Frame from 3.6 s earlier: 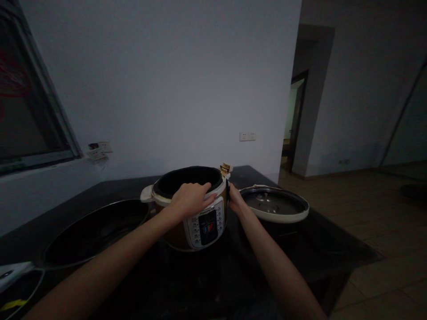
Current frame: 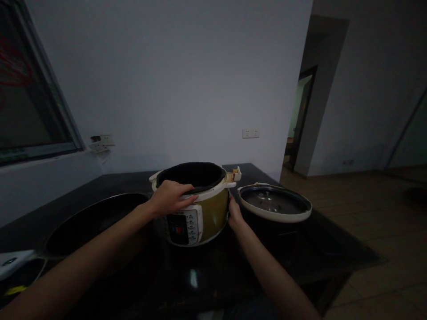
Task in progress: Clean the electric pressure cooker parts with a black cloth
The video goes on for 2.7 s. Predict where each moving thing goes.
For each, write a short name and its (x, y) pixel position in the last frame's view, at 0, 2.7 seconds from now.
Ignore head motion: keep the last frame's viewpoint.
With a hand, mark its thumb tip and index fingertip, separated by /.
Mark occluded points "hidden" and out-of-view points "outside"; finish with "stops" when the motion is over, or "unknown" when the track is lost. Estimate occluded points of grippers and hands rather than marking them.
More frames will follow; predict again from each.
left hand: (196, 196)/(192, 193) (207, 189)/(197, 192)
right hand: (229, 191)/(221, 193) (226, 197)/(230, 186)

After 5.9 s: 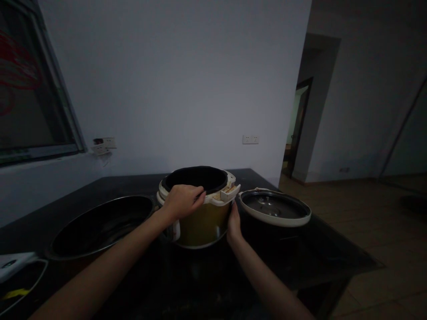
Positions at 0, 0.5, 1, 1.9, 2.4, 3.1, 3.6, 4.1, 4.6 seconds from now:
gold and cream pressure cooker base: (197, 209) (197, 209) (196, 210) (196, 210) (195, 209) (195, 206) (198, 201) (196, 198) (199, 192)
black cloth with white tag: hidden hidden hidden (210, 225) (219, 214) (227, 201) (231, 194) (229, 195) (230, 224)
left hand: (204, 194)/(197, 199) (203, 194)/(197, 198) (203, 194)/(198, 199) (175, 204)/(179, 194) (177, 208)/(178, 196) (196, 203)/(192, 193) (222, 198)/(212, 187) (220, 198)/(221, 181) (204, 255)/(217, 254)

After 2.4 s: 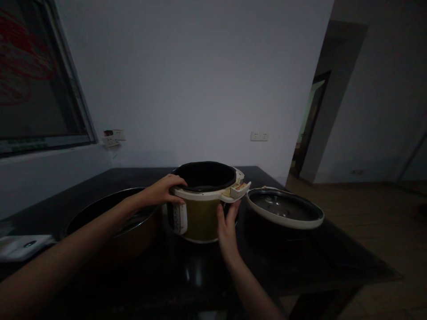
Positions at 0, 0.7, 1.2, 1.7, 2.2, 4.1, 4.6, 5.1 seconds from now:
gold and cream pressure cooker base: (204, 204) (203, 201) (206, 197) (204, 193) (208, 187) stops
black cloth with white tag: (228, 211) (235, 198) (239, 191) (237, 192) (237, 221) hidden hidden hidden
brown inner pot with black lining: (115, 227) (115, 227) (115, 227) (115, 227) (115, 227) (115, 227) (126, 224) (126, 224)
left hand: (185, 202)/(186, 190) (204, 199)/(201, 189) (231, 195)/(221, 184) (229, 194)/(230, 178) (211, 250)/(224, 251) (143, 230)/(154, 215) (107, 245)/(106, 232) (86, 223)/(87, 216)
right hand: (218, 207)/(235, 197) (239, 187)/(236, 183) (245, 175)/(234, 175) (237, 191)/(239, 183) (238, 216)/(240, 209) unknown

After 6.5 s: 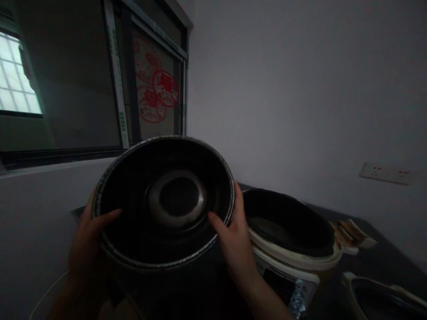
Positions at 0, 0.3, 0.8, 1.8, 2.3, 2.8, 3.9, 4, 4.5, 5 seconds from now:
brown inner pot with black lining: (165, 203) (221, 174) (308, 177) (288, 205) (281, 207) (279, 215) stops
cream and brown cooker lid: (387, 300) (387, 300) (387, 300) (387, 300) (387, 300) (387, 300) (387, 300) (387, 300) outside outside
left hand: (126, 203)/(117, 179) (180, 178)/(174, 149) (257, 154)/(265, 147) (261, 190)/(264, 183) unknown
right hand: (211, 211)/(232, 178) (270, 191)/(291, 157) outside/(375, 156) (331, 199)/(328, 202) (330, 218)/(322, 213) (323, 227)/(318, 222) unknown

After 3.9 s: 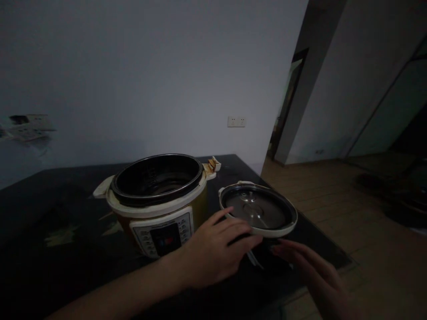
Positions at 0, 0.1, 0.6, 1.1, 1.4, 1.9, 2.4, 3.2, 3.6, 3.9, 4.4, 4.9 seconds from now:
cream and brown cooker lid: (258, 210) (258, 210) (259, 209) (259, 207) (261, 204) (260, 203) (276, 160) (156, 114) (172, 139) (170, 165) (164, 176) (165, 177)
left hand: (242, 255)/(262, 241) (253, 247)/(270, 228) (267, 231)/(284, 224) (266, 227)/(286, 217) (271, 221)/(288, 204) (277, 217)/(289, 198) (288, 176)/(281, 140) (111, 114)/(59, 76) (25, 160)/(26, 138) (68, 161)/(90, 153) (85, 159)/(105, 152) (96, 160)/(117, 158)
right hand: (292, 254)/(280, 244) (292, 259)/(281, 251) (290, 252)/(285, 239) (291, 240)/(300, 227) (282, 227)/(287, 216) (272, 219)/(271, 209) unknown

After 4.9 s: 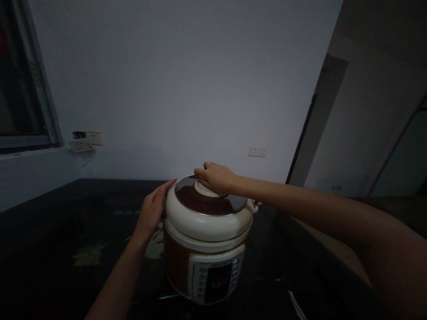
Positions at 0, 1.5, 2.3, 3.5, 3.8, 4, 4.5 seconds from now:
cream and brown cooker lid: (209, 204) (205, 210) (208, 210) (201, 208) (201, 208) (201, 210) (206, 210)
left hand: (168, 184)/(176, 181) (172, 185)/(178, 185) (172, 187)/(176, 185) (171, 190)/(174, 186) (170, 193)/(170, 188) (172, 194)/(174, 189) (177, 196)/(179, 191)
right hand: (197, 179)/(196, 177) (194, 182)/(203, 177) (195, 189)/(198, 179) (295, 225)/(287, 218) (264, 204)/(258, 196) (252, 197)/(248, 193) (254, 195)/(248, 194)

